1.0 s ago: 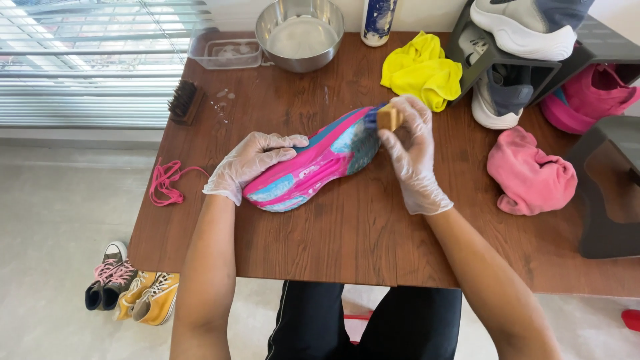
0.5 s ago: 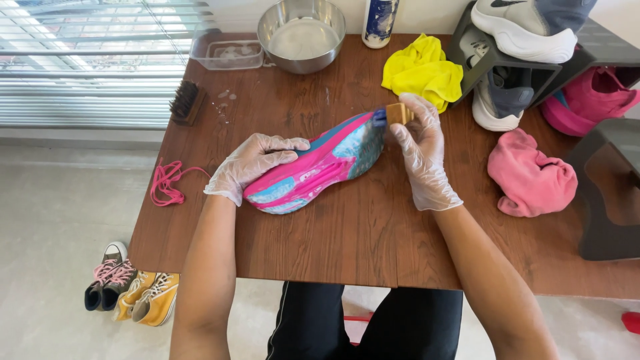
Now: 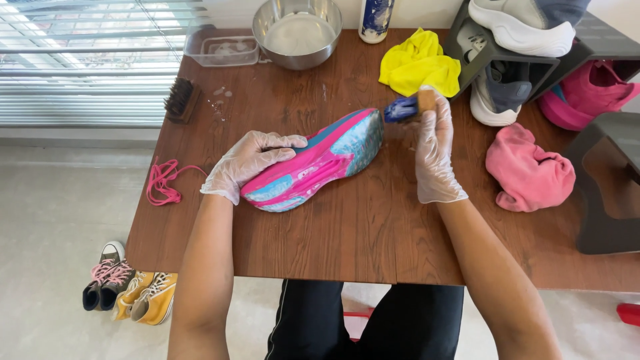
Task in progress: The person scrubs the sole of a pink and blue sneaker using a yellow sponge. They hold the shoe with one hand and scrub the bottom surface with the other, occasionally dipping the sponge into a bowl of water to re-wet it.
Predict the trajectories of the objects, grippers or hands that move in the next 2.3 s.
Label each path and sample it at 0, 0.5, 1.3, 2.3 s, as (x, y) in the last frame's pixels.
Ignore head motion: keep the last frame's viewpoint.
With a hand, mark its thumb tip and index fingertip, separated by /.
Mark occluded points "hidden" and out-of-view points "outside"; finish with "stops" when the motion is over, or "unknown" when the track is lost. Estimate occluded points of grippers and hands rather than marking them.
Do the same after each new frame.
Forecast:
wooden scrub brush with blue bristles: (412, 106) (410, 107) (401, 112) (399, 129)
right hand: (434, 111)/(427, 89) (435, 102)/(427, 84) (404, 117)/(415, 94) (400, 123)/(406, 100)

